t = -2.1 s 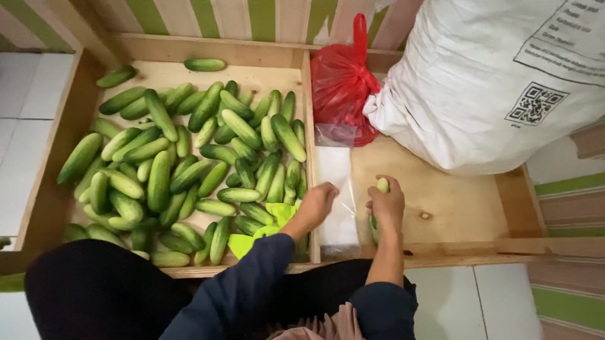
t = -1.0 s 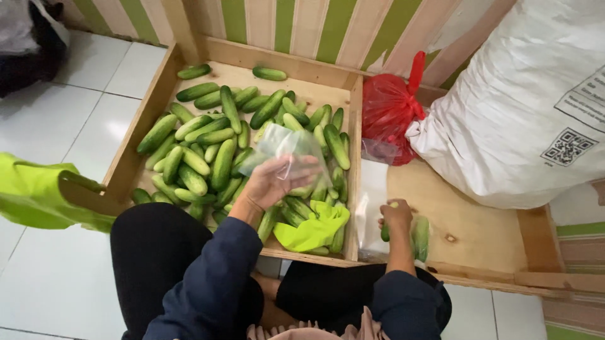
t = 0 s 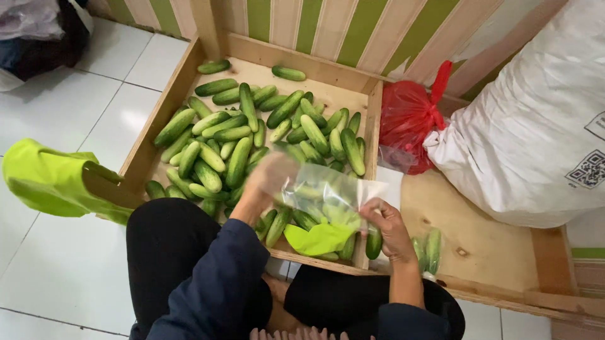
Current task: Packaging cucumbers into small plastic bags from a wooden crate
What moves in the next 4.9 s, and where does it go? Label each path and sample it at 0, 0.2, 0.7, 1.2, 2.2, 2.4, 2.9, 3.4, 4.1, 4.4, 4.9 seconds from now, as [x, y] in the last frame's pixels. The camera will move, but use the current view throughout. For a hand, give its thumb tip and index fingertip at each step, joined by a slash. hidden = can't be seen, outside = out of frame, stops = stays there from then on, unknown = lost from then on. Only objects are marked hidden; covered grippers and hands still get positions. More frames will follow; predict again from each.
small pale-tipped cucumber: [374, 238] [372, 239] [348, 225] [343, 223] [353, 232] [353, 235] [356, 207] [334, 211] [324, 200] stops
small clear plastic bag: [326, 192] [322, 194] [305, 181] [305, 206] [294, 200] [289, 199] [292, 193] [316, 205] [298, 187] [298, 180] [325, 190]
left hand: [280, 162]/[289, 161] [269, 162]/[262, 144] [334, 202]/[337, 192] [317, 194]/[324, 183] [309, 201]/[327, 203] [311, 209]/[323, 209] [313, 204]/[322, 205] [315, 201]/[328, 200] [319, 188]/[332, 179] [322, 183]/[332, 173] [320, 175]/[330, 163]
right hand: [360, 210]/[364, 213] [349, 212]/[358, 216] [322, 217]/[327, 216] [322, 214]/[326, 216] [339, 202]/[344, 206] [334, 206]/[338, 205] [356, 190]/[349, 179] [328, 219]/[336, 199] [321, 199]/[320, 187] [330, 197]/[320, 185] [328, 198]/[338, 197]

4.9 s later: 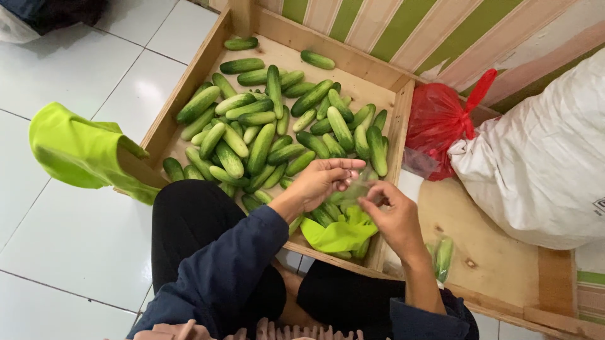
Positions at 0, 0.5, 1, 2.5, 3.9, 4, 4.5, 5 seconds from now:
small pale-tipped cucumber: [348, 202] [348, 206] [339, 223] [338, 233] [326, 245] [326, 245] [321, 246] [331, 235]
small clear plastic bag: [354, 191] [360, 187] [370, 191] [362, 201] [357, 206] [356, 205] [359, 213] [368, 205]
left hand: [349, 175]/[360, 163] [356, 226]/[358, 170] [369, 215]/[365, 226] [366, 223]/[355, 235] [363, 249]/[364, 239] [362, 249]/[364, 239] [359, 257]/[359, 247] [366, 226]/[355, 234]
right hand: [358, 201]/[369, 200] [378, 186]/[389, 179] [390, 179]/[407, 168] [413, 198]/[410, 201] [429, 186]/[427, 183] [415, 189]/[419, 177] [418, 188]/[420, 187] [402, 188]/[403, 186]

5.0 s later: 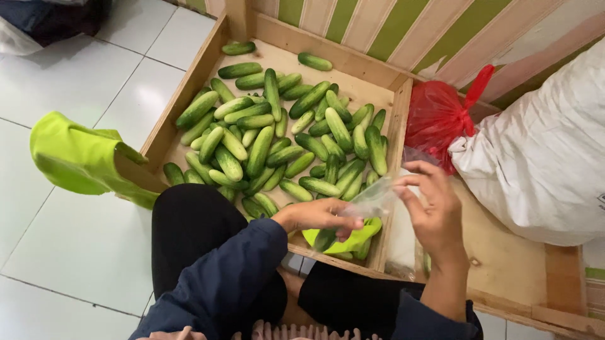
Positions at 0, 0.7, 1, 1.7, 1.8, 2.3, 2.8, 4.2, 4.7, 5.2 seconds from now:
small pale-tipped cucumber: [328, 236] [326, 220] [318, 223] hidden hidden hidden [332, 213] hidden hidden hidden
small clear plastic bag: [364, 205] [363, 197] [363, 193] [347, 217] [350, 218] [346, 194] [337, 206] [345, 195] stops
left hand: [363, 226]/[352, 234] [360, 213]/[355, 224] [357, 206]/[348, 221] [350, 202]/[347, 220] [352, 208]/[354, 216] [352, 194]/[361, 178] [349, 188]/[346, 185] [345, 193]/[347, 191] [347, 201]/[354, 195] [350, 200]/[351, 196]
right hand: [397, 187]/[398, 185] [373, 185]/[370, 192] [401, 191]/[407, 178] [359, 220]/[357, 216] [360, 214]/[355, 212] [357, 183]/[355, 187] [348, 198]/[349, 191] [358, 204]/[394, 176] [348, 201]/[373, 170] [352, 200]/[372, 167]

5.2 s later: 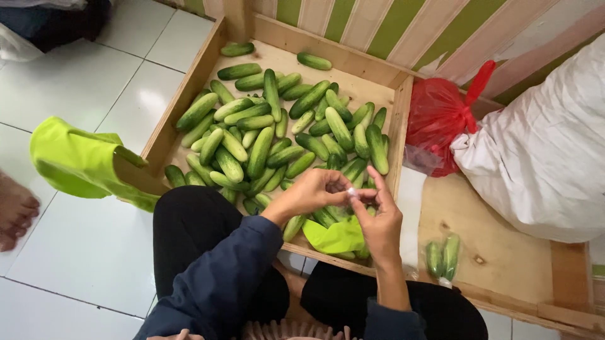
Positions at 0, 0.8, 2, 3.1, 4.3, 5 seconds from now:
small pale-tipped cucumber: hidden hidden [447, 237] [459, 254] [464, 257] [464, 257]
small clear plastic bag: [351, 195] [359, 200] [452, 238] [462, 257] stops
left hand: [351, 198]/[351, 195] [354, 200]/[364, 193] [438, 248]/[445, 230] [439, 256]/[443, 244] [359, 203]/[363, 194] [300, 168]/[301, 162]
right hand: [352, 199]/[372, 165] [365, 199]/[389, 172] [480, 241]/[479, 233] [484, 273]/[482, 271] [377, 226]/[367, 214] [345, 235]/[343, 231]

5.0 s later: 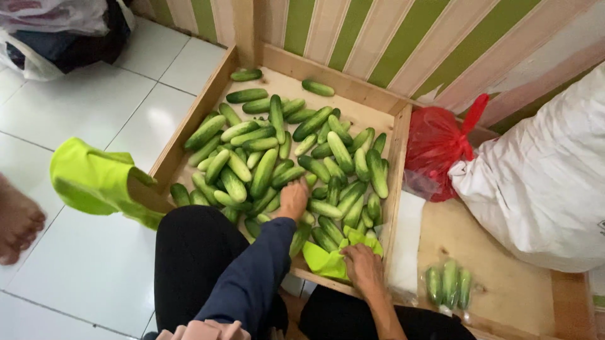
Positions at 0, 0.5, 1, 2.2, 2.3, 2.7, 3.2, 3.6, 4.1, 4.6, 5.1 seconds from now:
small lime green cloth: [338, 255] [358, 231] [356, 214] [366, 246] [343, 234] [355, 255] [351, 255] [330, 260] [363, 241] [359, 220] [354, 218]
light green cucumber: [306, 181] [326, 191] hidden [350, 236] [338, 238] [346, 245] [345, 225] [342, 228] [347, 220] [355, 242] [352, 237]
left hand: [301, 188]/[302, 183] [322, 191]/[329, 181] [348, 231]/[353, 229] [350, 247]/[349, 228] [352, 249]/[352, 233] [350, 255]/[354, 238] [339, 220]/[344, 223] [331, 223]/[336, 223] [342, 220]/[345, 209] [358, 255]/[361, 229] [349, 256]/[349, 227]
right hand: [344, 258]/[342, 254] [379, 231]/[381, 231] [347, 224]/[363, 207] [393, 220]/[384, 210] [338, 223]/[343, 208] [363, 220]/[352, 227] [388, 223]/[373, 231] [338, 232]/[354, 211] [406, 225]/[398, 214] [371, 221]/[368, 208] [340, 226]/[344, 206]

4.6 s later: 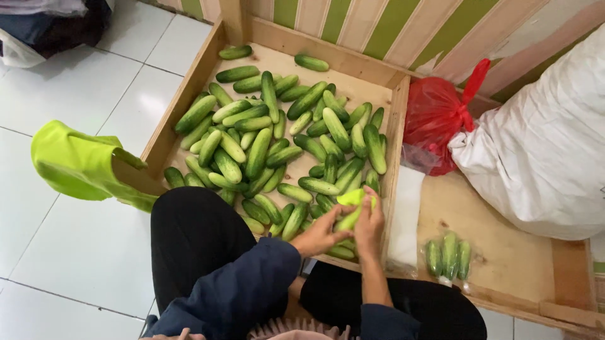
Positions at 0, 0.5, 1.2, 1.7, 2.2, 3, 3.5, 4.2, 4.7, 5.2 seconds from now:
small lime green cloth: [353, 199] [348, 197] [359, 215] [361, 209] [349, 210] [364, 225] [334, 202] [355, 205] [357, 211] [332, 212]
light green cucumber: [348, 221] [346, 216] [343, 210] [351, 226] [340, 227] [329, 205] [334, 216] [342, 233] [350, 229] [334, 224]
left hand: [354, 234]/[356, 208] [345, 236]/[344, 207] [339, 224]/[341, 198] [352, 238]/[361, 212] [343, 217]/[349, 218] [329, 205]/[330, 194] [336, 216]/[341, 205] [347, 226]/[350, 213] [349, 240]/[351, 213] [342, 230]/[336, 221]
right hand: [366, 199]/[363, 187] [335, 206]/[338, 186] [389, 199]/[381, 186] [375, 200]/[373, 191] [358, 201]/[359, 182] [410, 209]/[417, 192] [340, 200]/[337, 189] [353, 201]/[354, 196] [386, 200]/[374, 195] [339, 200]/[336, 201]

